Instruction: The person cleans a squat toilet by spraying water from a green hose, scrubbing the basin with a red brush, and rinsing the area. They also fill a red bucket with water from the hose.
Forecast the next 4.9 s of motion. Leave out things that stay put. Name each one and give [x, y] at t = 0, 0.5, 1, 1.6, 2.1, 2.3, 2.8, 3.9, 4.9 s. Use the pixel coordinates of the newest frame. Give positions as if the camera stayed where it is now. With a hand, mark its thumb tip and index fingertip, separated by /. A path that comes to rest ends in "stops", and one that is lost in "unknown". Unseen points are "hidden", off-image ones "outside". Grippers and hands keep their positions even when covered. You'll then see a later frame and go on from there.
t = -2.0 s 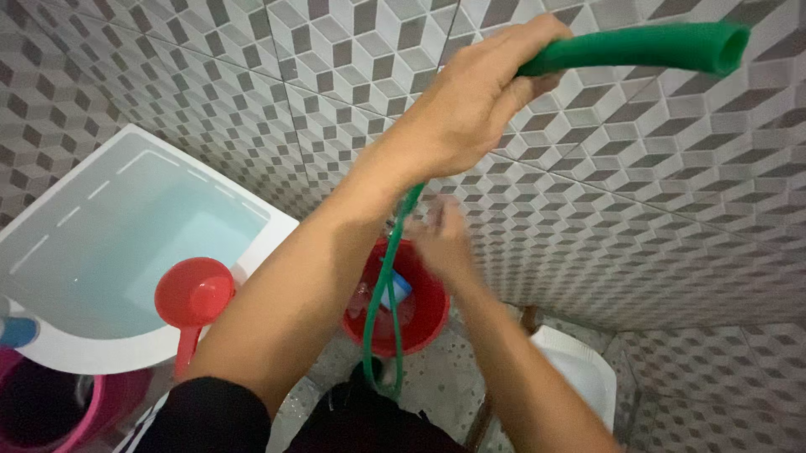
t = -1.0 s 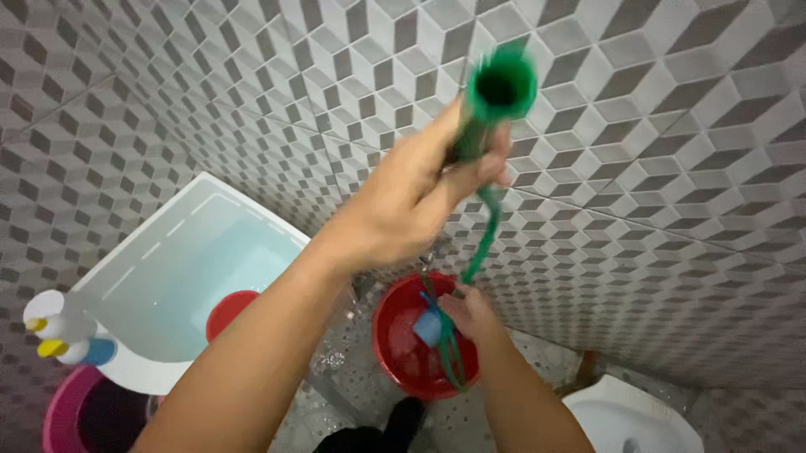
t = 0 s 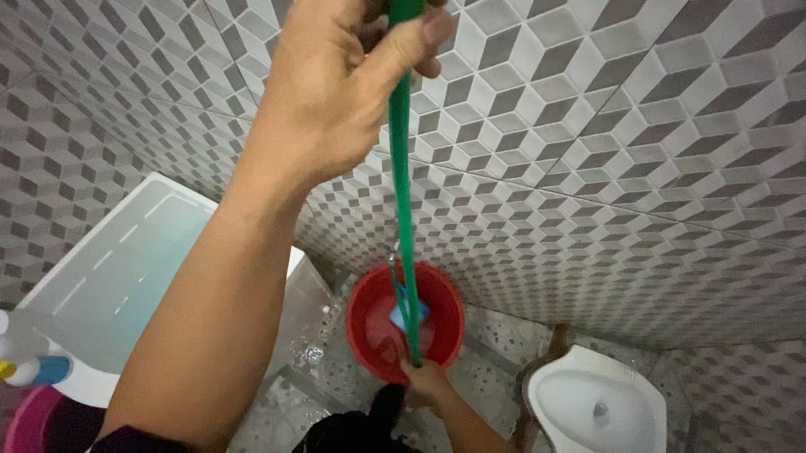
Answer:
green hose: [402, 189] [532, 189] [514, 205] [514, 221] [499, 255] [485, 276] [456, 290] [408, 262] [394, 270]
left hand: [440, 24]/[448, 10] [510, 233]/[523, 207] [491, 238]/[494, 227] [483, 244]/[484, 234] [483, 269]/[479, 262] [461, 299]/[468, 276] [438, 299]/[441, 294] [419, 295]/[419, 267] [478, 282]/[461, 251]
right hand: [403, 357]/[410, 368] [409, 309]/[409, 310] [430, 283]/[429, 281] [489, 232]/[504, 203] [457, 263]/[470, 252] [440, 286]/[461, 282] [420, 298]/[421, 281] [442, 288]/[448, 266] [489, 306]/[519, 278]

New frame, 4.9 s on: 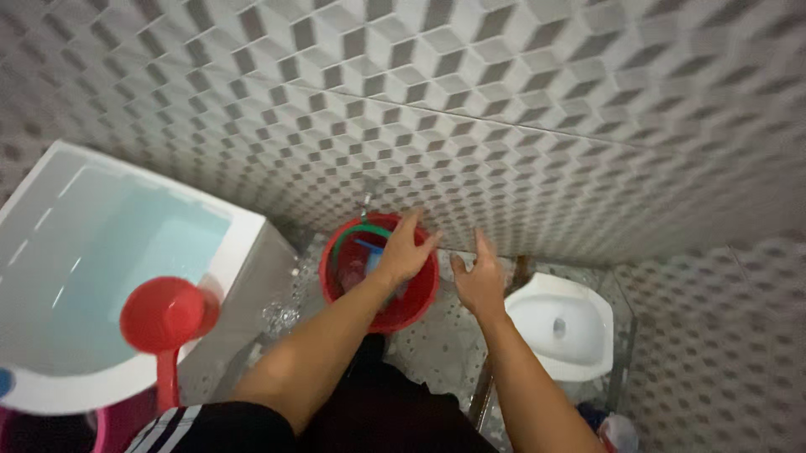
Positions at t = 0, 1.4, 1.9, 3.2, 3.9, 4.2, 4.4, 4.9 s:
red toilet brush: [606, 439] [606, 439] [606, 439] [595, 438] [614, 441] [593, 379] [550, 354] [542, 350]
left hand: [440, 234]/[419, 205] [671, 424]/[657, 363] [644, 429]/[634, 381] [619, 396]/[607, 364] [626, 355]/[614, 328] [614, 338]/[604, 311] [606, 325]/[596, 299] [592, 303]/[590, 287]
right hand: [453, 255]/[478, 224] [649, 450]/[673, 451] outside [587, 431]/[582, 447] [615, 404]/[615, 418] [572, 388]/[577, 397] [547, 384]/[553, 391] [544, 375]/[550, 383]

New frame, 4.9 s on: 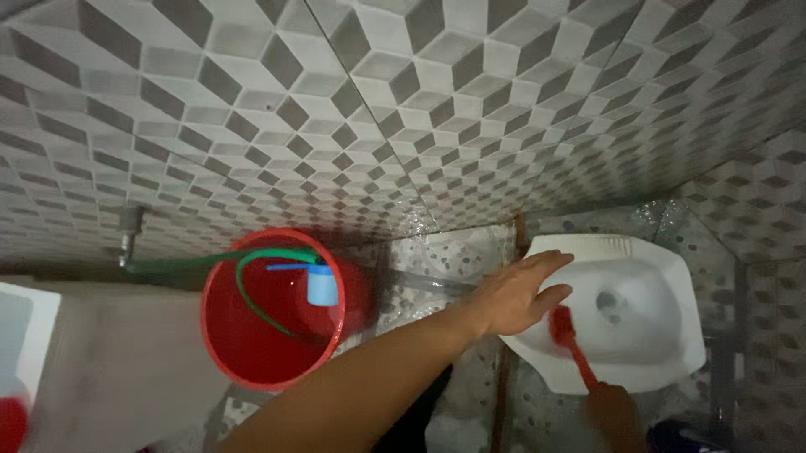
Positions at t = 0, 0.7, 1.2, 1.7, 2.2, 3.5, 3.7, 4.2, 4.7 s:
red toilet brush: [576, 351] [598, 366] [575, 355] [568, 350] [591, 360] [646, 370] [667, 366] [584, 356] [574, 358]
left hand: [563, 292]/[566, 256] [547, 303]/[546, 272] [519, 297]/[513, 266] [564, 321]/[556, 282] [563, 324]/[556, 286] [518, 298]/[516, 272] [524, 302]/[523, 275] [548, 326]/[539, 290] [554, 339]/[546, 305]
right hand: [579, 394]/[601, 402] [577, 399]/[596, 404] [590, 403]/[608, 408] [574, 400]/[591, 402] [589, 407]/[606, 410] [685, 402]/[698, 408] [677, 398]/[690, 405] [588, 405]/[598, 401] [600, 420]/[607, 414]

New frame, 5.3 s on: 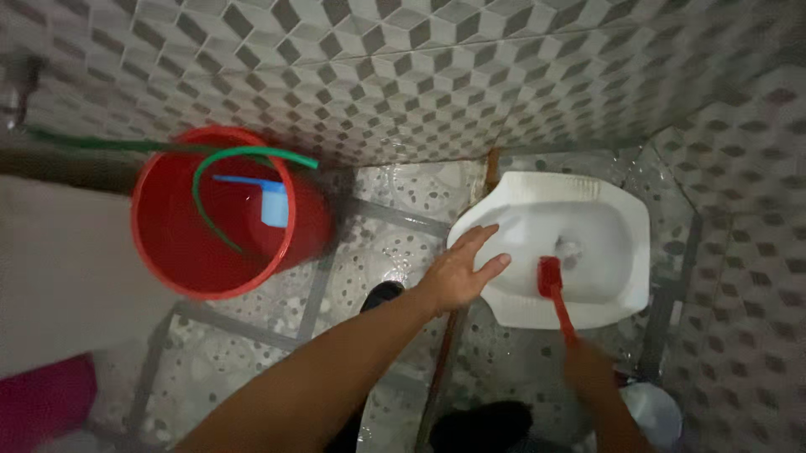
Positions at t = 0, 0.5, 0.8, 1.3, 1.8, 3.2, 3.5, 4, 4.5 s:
red toilet brush: [558, 302] [543, 313] [515, 292] [553, 234] [528, 232] [551, 226] [549, 220] [555, 222] [552, 227]
left hand: [506, 259]/[493, 227] [488, 238]/[468, 209] [468, 234]/[456, 208] [462, 245]/[456, 222] [465, 242]/[462, 218] [469, 242]/[467, 223] [474, 258]/[470, 240] [479, 260]/[476, 238] [479, 253]/[474, 233]
right hand: [567, 361]/[572, 355] [568, 362]/[572, 355] [542, 348]/[544, 336] [538, 245]/[535, 249] [528, 285]/[535, 276] [552, 279]/[562, 272] [553, 273]/[561, 265] [558, 284]/[566, 272] [560, 288]/[567, 272]

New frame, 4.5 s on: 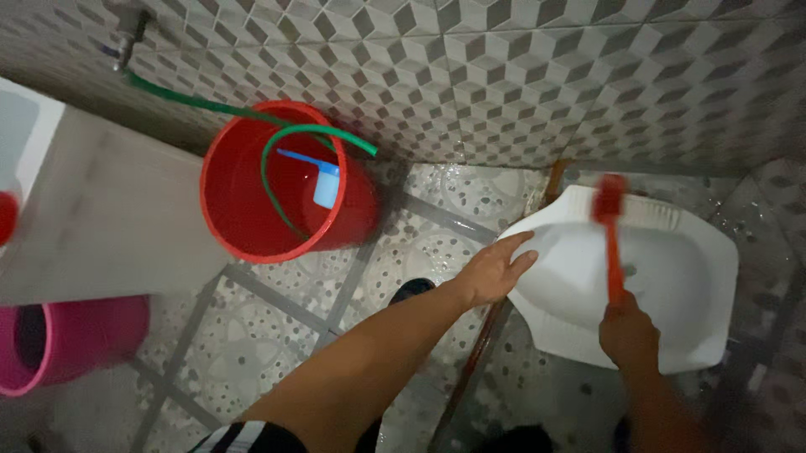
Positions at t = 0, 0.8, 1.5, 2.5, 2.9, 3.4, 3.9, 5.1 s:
red toilet brush: [612, 245] [609, 243] [613, 246] [636, 254] [668, 268] [607, 259] [656, 269] [547, 279]
left hand: [535, 254]/[531, 234] [541, 252]/[536, 230] [553, 244]/[549, 225] [564, 244]/[559, 223] [561, 253]/[558, 232] [554, 253]/[549, 232] [551, 258]/[548, 236] [507, 272]/[505, 259]
right hand: [611, 310]/[621, 295] [612, 308]/[621, 295] [608, 309]/[618, 300] [621, 320]/[632, 311] [630, 323]/[646, 318] [620, 333]/[629, 323] [618, 325]/[629, 318] [583, 340]/[587, 327]

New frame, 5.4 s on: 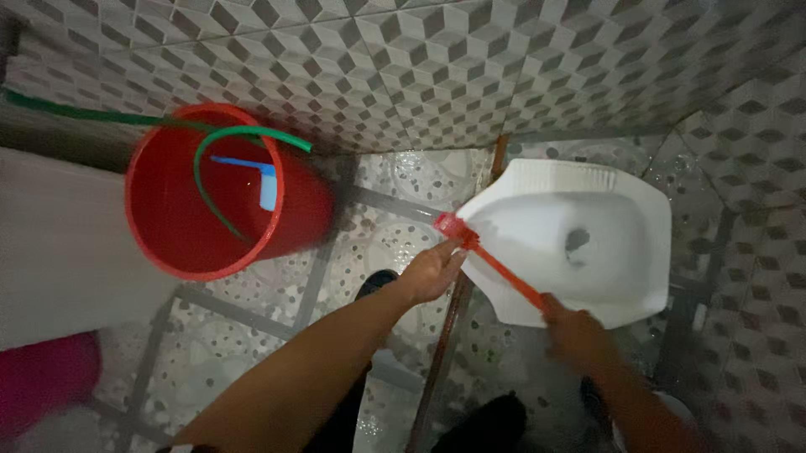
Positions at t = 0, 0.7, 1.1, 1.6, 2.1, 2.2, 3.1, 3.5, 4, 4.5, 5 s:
red toilet brush: [492, 262] [533, 257] [580, 299] [495, 290] [534, 292] [526, 280] [650, 275] [544, 279] [536, 246] [494, 251] [482, 261]
left hand: [462, 254]/[456, 236] [466, 239]/[458, 221] [463, 235]/[457, 219] [456, 242]/[449, 227] [476, 250]/[470, 233] [471, 249]/[463, 232] [465, 252]/[458, 235] [465, 255]/[458, 239] [481, 254]/[474, 234] [473, 248]/[467, 228] [473, 237]/[467, 221]
right hand: [546, 312]/[548, 299] [521, 291]/[505, 302] [520, 312]/[514, 328] [545, 336]/[549, 353] [550, 346]/[556, 361] [550, 346]/[558, 360] [544, 327]/[556, 337] [531, 308]/[539, 320] [530, 280]/[530, 282] [477, 279]/[471, 286] [475, 313]/[467, 321]

